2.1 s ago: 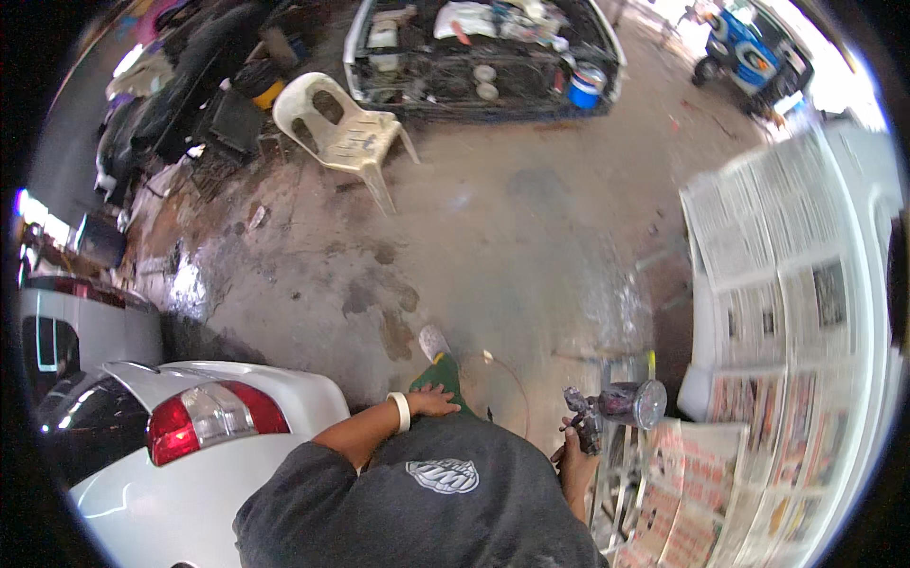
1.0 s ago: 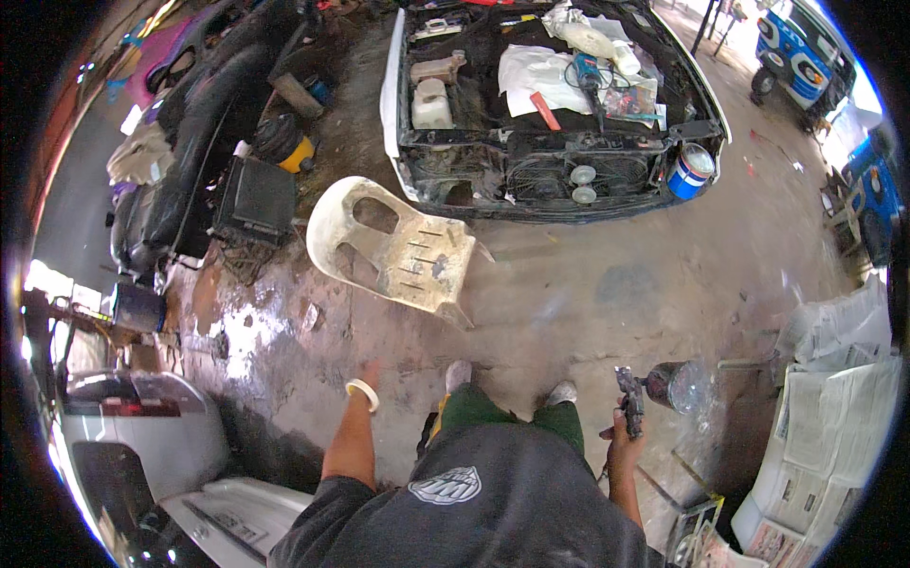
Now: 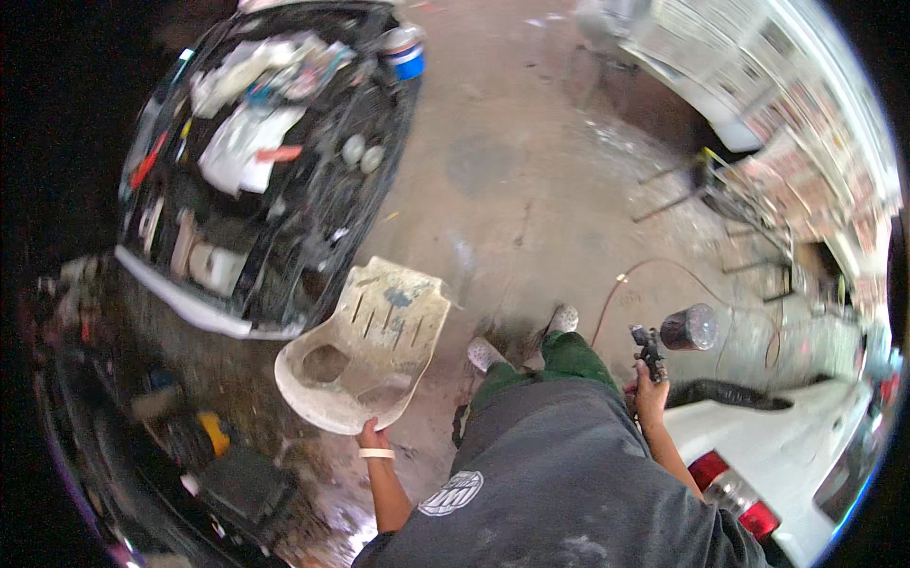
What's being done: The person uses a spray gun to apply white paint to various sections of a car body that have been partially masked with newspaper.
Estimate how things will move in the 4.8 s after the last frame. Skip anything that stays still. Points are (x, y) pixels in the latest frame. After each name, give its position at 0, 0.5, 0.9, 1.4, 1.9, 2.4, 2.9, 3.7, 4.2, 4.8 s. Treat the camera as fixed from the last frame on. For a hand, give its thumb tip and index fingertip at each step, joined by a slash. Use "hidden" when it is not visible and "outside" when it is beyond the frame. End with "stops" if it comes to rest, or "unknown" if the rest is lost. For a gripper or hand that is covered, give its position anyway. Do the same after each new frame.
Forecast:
paint spray gun with cup: (658, 342) (669, 378) (723, 367) (727, 337) (779, 243) (850, 188) (873, 195) hidden hidden hidden
paint-stained white plastic chair: (370, 348) (409, 275) (529, 216) (551, 193) (554, 199) (688, 90) (688, 90) hidden hidden hidden
red air hose: (668, 263) (709, 245) (726, 245) (740, 245) (761, 177) (826, 137) (848, 145) hidden hidden hidden
left hand: (374, 419)/(358, 408) (359, 343)/(350, 326) (458, 250)/(450, 237) (494, 244)/(481, 250) (491, 257)/(484, 272) (650, 85)/(635, 100) (700, 128)/(662, 140) (877, 171)/(879, 190) unknown
right hand: (639, 363)/(640, 364) (646, 386)/(646, 384) (707, 370)/(705, 369) (712, 337)/(713, 338) (770, 242)/(772, 244) (840, 176)/(838, 186) (865, 181)/(861, 194) unknown

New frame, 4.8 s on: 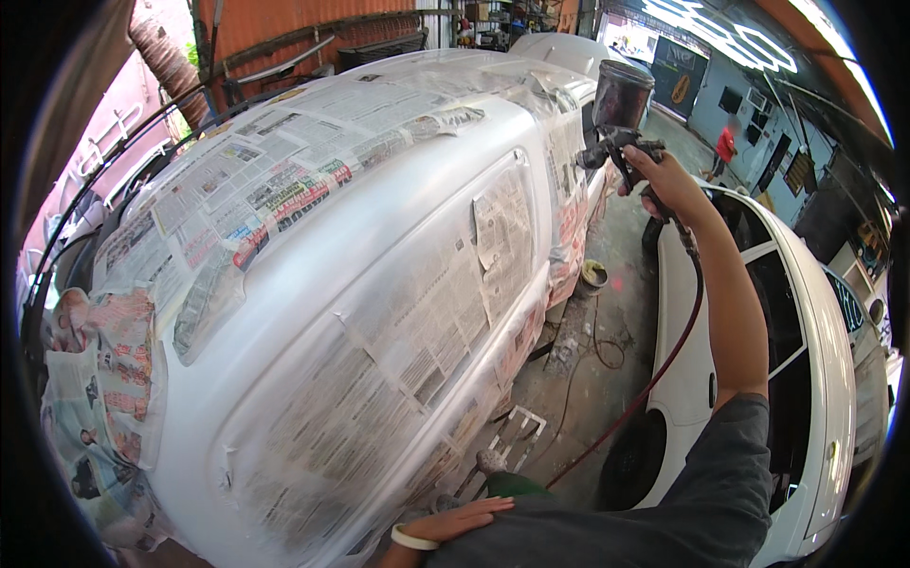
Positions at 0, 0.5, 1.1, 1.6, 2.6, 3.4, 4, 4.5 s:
paint spray gun with cup: (617, 136) (567, 83) (548, 76) (572, 77) (512, 81) (313, 194) (554, 111) (589, 128)
red air hose: (657, 378) (635, 308) (619, 276) (615, 287) (603, 309) (552, 406) (614, 330) (610, 331)
left hand: (490, 517)/(512, 503) (435, 517)/(437, 510) (451, 501)/(446, 498) (445, 496)/(440, 494) (435, 537)/(433, 535) (434, 556)/(433, 554) stops
right hand: (627, 147)/(627, 168) (571, 88)/(579, 104) (552, 77)/(562, 90) (565, 84)/(572, 94) (498, 89)/(509, 101) (328, 206)/(366, 230) (554, 118)/(560, 133) (578, 139)/(583, 146)

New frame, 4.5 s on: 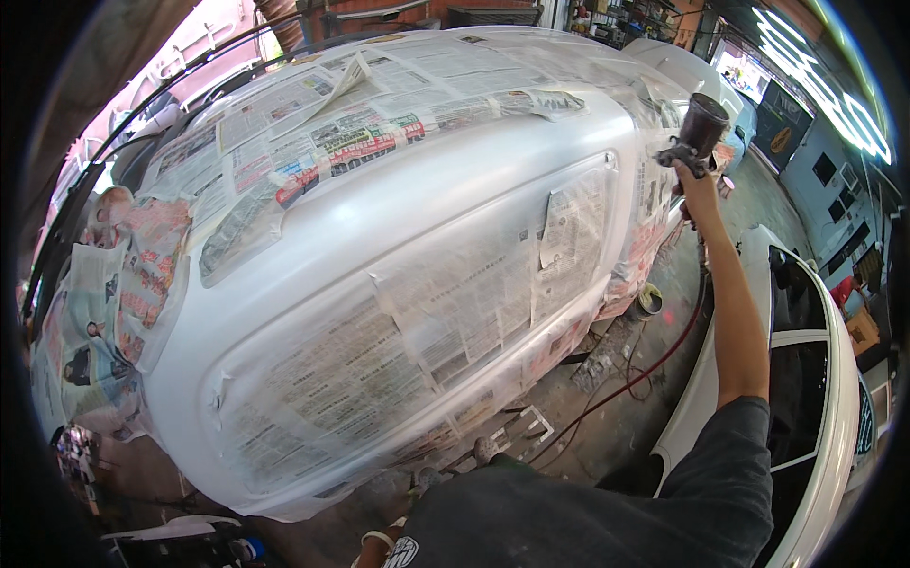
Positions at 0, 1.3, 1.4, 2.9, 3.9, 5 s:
paint spray gun with cup: (690, 152) (181, 262) (171, 272) (265, 459) (615, 154) (691, 228)
red air hose: (647, 372) (431, 555) (424, 557) hidden (627, 396) (615, 373)
left hand: (399, 519)/(398, 516) (357, 418)/(379, 341) (345, 419)/(363, 339) (349, 474)/(376, 466) (459, 439)/(477, 435) (438, 440)/(456, 442)
right hand: (676, 161)/(678, 169) (187, 304)/(249, 307) (176, 309)/(235, 312) (284, 506)/(276, 467) (608, 177)/(612, 197) (678, 223)/(675, 227)

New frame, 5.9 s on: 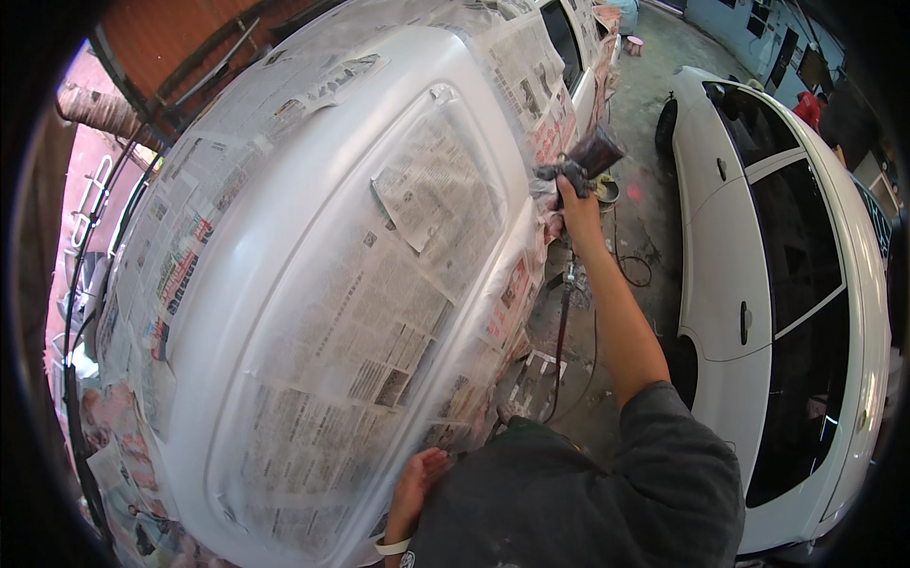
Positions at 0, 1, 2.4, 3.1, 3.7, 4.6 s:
paint spray gun with cup: (574, 169) (506, 360) (531, 412) (510, 484) (503, 508) (557, 484)
paint-stained white plastic chair: (463, 558) (463, 558) (463, 558) (464, 563) (481, 551) (487, 540)
red air hose: (562, 334) (573, 339) (537, 357) (426, 490) (476, 513) (520, 477)
left hand: (413, 457)/(435, 450) (444, 480)/(456, 468) (488, 538)/(478, 543) outside outside outside
right hand: (560, 179)/(558, 188) (507, 386)/(512, 368) (538, 432)/(532, 417) (510, 499)/(511, 486) (509, 523)/(505, 510) (564, 494)/(556, 484)

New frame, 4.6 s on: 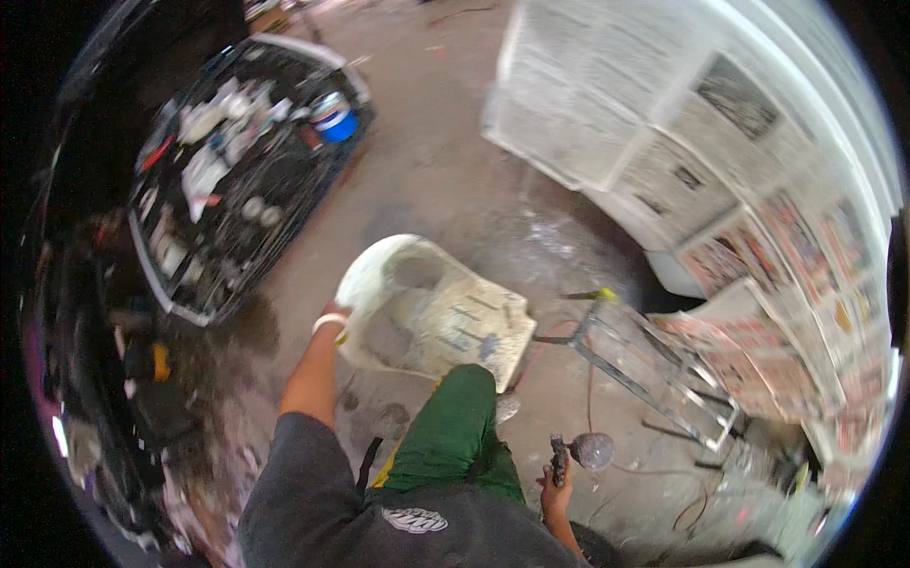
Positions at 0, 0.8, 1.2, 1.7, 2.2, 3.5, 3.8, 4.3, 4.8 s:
paint spray gun with cup: (567, 454) (492, 394) (446, 323) (415, 183) (435, 70) outside outside outside (478, 35)
paint-stained white plastic chair: (434, 318) (324, 344) (272, 385) (258, 351) stops
red air hose: (590, 390) (452, 383) (452, 322) (453, 227) (447, 105) (420, 18) (394, 3) outside (450, 17)
left hand: (352, 309)/(337, 300) (276, 378)/(271, 380) (248, 441)/(250, 443) (261, 344)/(264, 356) (344, 130)/(357, 144) (432, 59)/(429, 63) (426, 54)/(427, 58) (447, 14)/(450, 19) (465, 13)/(471, 18)
right hand: (545, 467)/(563, 452) (472, 411)/(485, 395) (426, 339)/(437, 345) (398, 196)/(406, 202) (419, 76)/(428, 84) outside outside outside (480, 30)/(478, 41)

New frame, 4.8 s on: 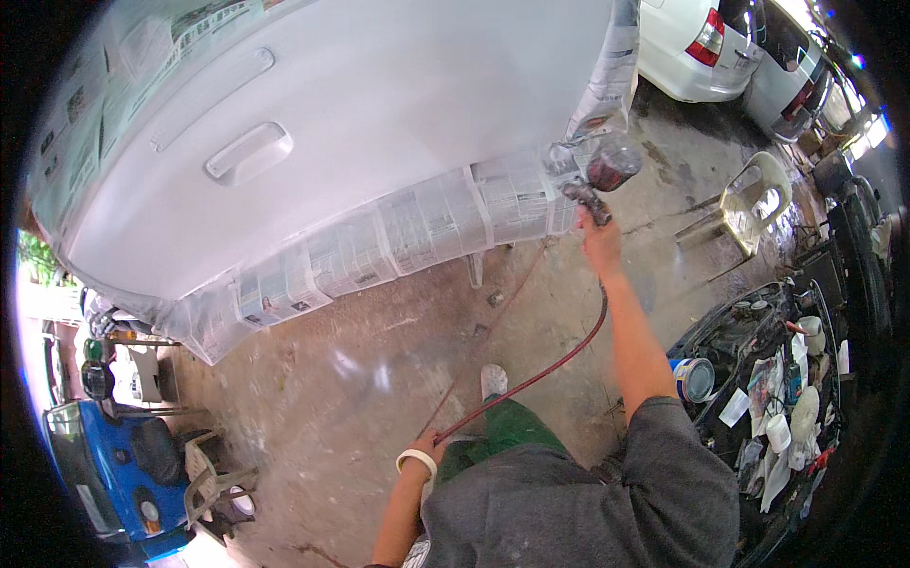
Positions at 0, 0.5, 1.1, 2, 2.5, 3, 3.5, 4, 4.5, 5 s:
paint spray gun with cup: (594, 193) (577, 193) (249, 296) (319, 252) (606, 177) (429, 207) (180, 311) (230, 280) (522, 182) (585, 169)
red air hose: (526, 383) (506, 378) (301, 407) (356, 388) (529, 338) (417, 371) (248, 404) (294, 391) (494, 344) (515, 331)
left hand: (446, 441)/(437, 437) (426, 425)/(421, 421) (286, 347)/(301, 332) (350, 315)/(369, 302) (498, 319)/(509, 316) (420, 301)/(437, 293) (230, 353)/(236, 340) (285, 331)/(295, 321) (517, 261)/(531, 255) (539, 273)/(548, 262)
right hand: (581, 209)/(584, 210) (555, 206)/(563, 210) (243, 321)/(255, 313) (308, 278)/(327, 268) (583, 186)/(589, 192) (412, 230)/(428, 228) (178, 335)/(188, 322) (226, 307)/(240, 297) (498, 201)/(510, 203) (559, 180)/(569, 188)

